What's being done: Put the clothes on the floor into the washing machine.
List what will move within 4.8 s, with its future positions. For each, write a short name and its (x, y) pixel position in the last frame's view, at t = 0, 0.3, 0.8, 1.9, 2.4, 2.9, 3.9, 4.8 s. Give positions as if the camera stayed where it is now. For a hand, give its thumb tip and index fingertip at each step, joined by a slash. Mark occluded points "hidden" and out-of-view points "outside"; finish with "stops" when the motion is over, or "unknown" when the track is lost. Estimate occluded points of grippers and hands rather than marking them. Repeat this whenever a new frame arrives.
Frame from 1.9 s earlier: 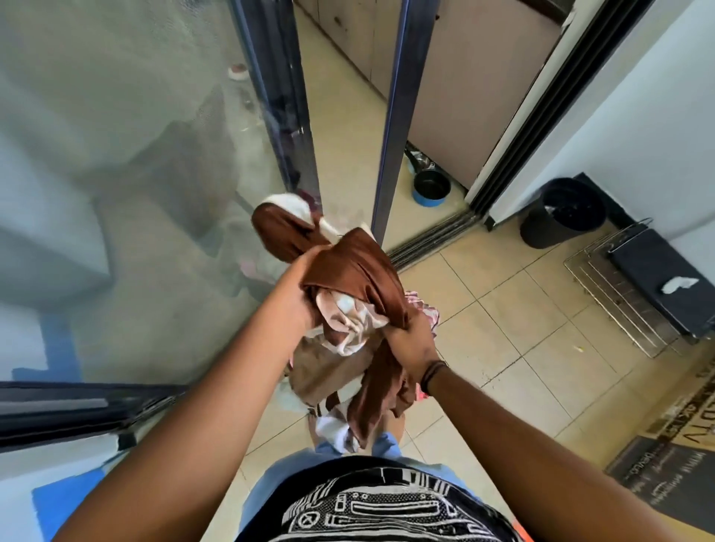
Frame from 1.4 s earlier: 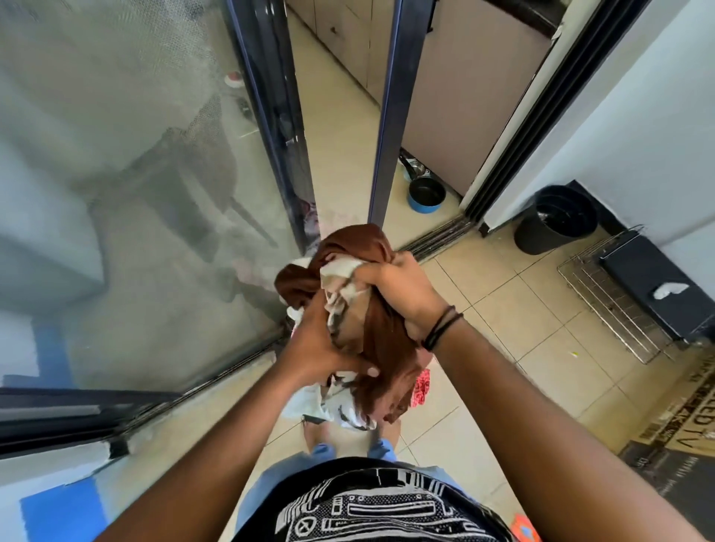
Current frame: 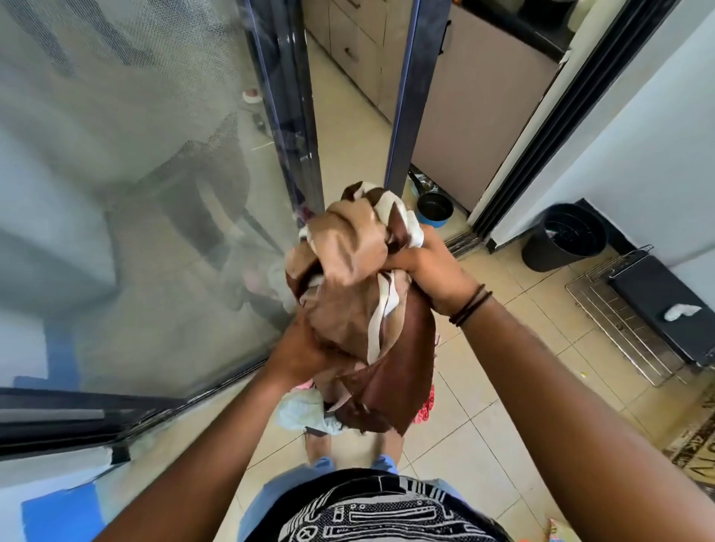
brown and cream patterned cloth: (363, 302) (371, 308) (376, 273) (300, 352) outside outside hidden outside
left hand: (362, 358)/(344, 293) (354, 304)/(347, 285) (355, 218)/(381, 240) (228, 391)/(262, 372) outside unknown
right hand: (375, 265)/(366, 246) (407, 278)/(401, 272) (353, 330)/(413, 239) (321, 348)/(311, 339) outside unknown

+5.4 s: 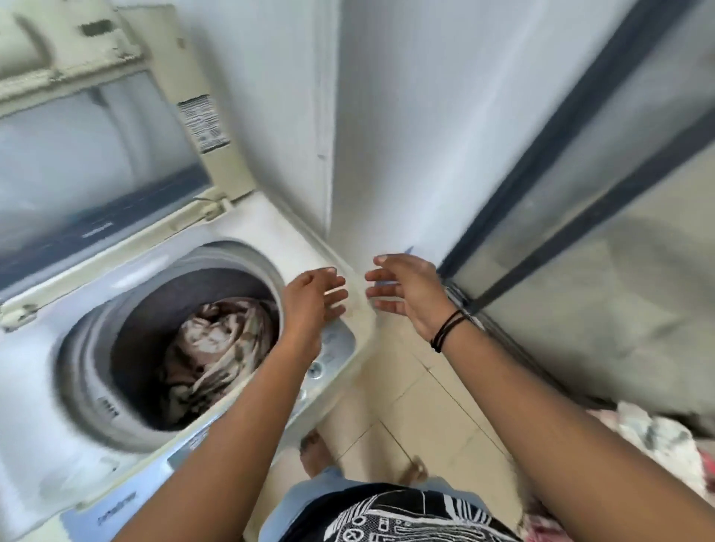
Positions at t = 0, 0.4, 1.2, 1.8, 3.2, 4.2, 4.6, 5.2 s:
maroon plaid cloth: (611, 488) (611, 488) (611, 488) (611, 488) outside outside outside (495, 437)
left hand: (331, 274)/(337, 272) (592, 413)/(599, 409) outside (700, 513)/(698, 516) outside outside (690, 460)/(702, 454) (439, 487)/(446, 460)
right hand: (377, 261)/(373, 263) (648, 400)/(634, 394) outside outside outside outside outside (549, 395)/(552, 398)

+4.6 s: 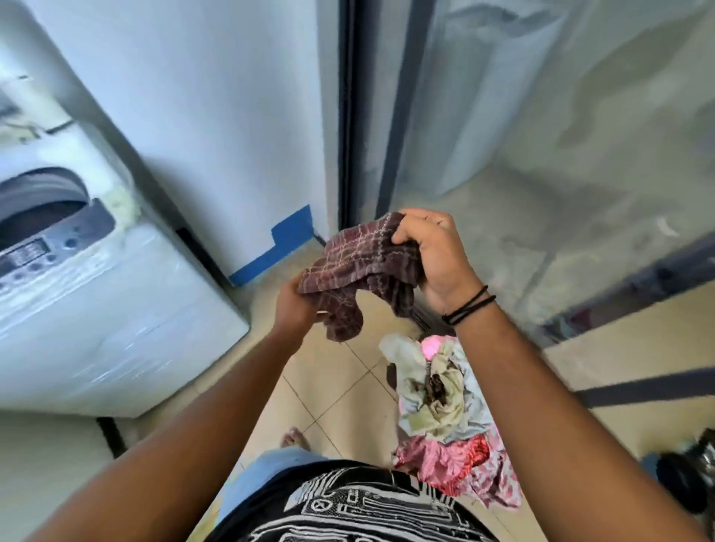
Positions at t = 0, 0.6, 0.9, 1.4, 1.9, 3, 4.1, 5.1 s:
maroon plaid cloth: (360, 268) (103, 235) (12, 200) outside outside outside hidden hidden
left hand: (324, 283)/(330, 277) (59, 271)/(73, 256) outside outside outside (93, 155)/(103, 156) (475, 364)/(473, 369) (471, 404)/(463, 404)
right hand: (391, 240)/(395, 250) (172, 216)/(157, 211) (89, 192)/(76, 190) outside (3, 189)/outside (135, 141)/(139, 146) (533, 450)/(528, 443) (453, 410)/(474, 409)

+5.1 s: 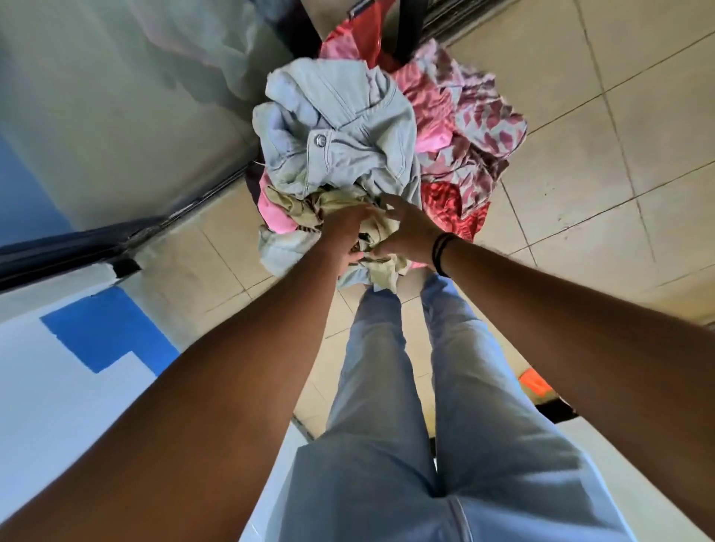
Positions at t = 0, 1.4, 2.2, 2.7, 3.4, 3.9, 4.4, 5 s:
beige khaki garment: (360, 221) (468, 246) outside outside outside outside outside outside
left hand: (373, 211)/(371, 211) (352, 292)/(387, 301) (345, 538)/(214, 458) outside outside outside outside outside
right hand: (373, 255)/(383, 196) (602, 292)/(578, 254) unknown

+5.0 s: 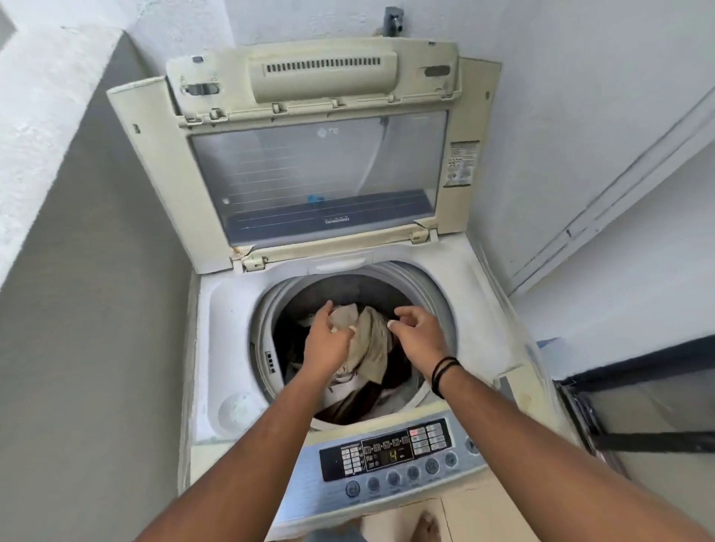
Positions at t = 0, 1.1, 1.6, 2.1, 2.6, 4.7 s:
left hand: (351, 327)/(329, 299) outside outside outside outside outside
right hand: (389, 322)/(392, 311) outside outside outside outside unknown

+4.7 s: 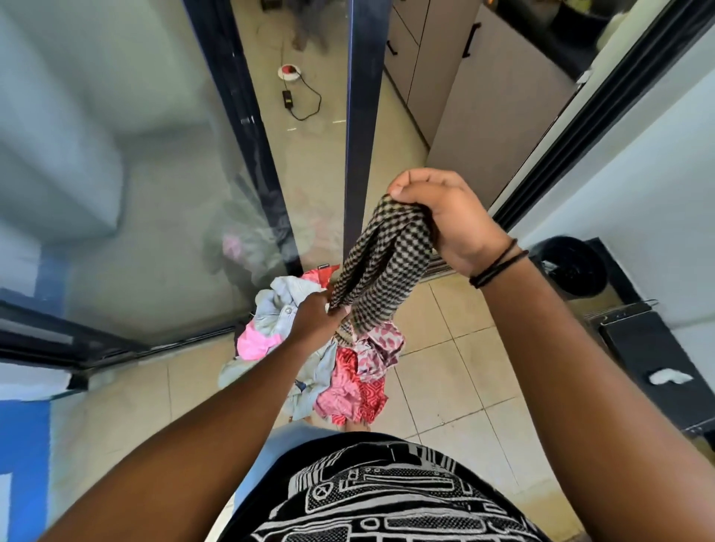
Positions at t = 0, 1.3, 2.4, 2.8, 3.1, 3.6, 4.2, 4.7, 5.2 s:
black and beige checkered cloth: (382, 263) (33, 487) outside outside outside outside outside hidden hidden
left hand: (343, 307)/(339, 304) outside unknown
right hand: (392, 199)/(390, 201) outside unknown

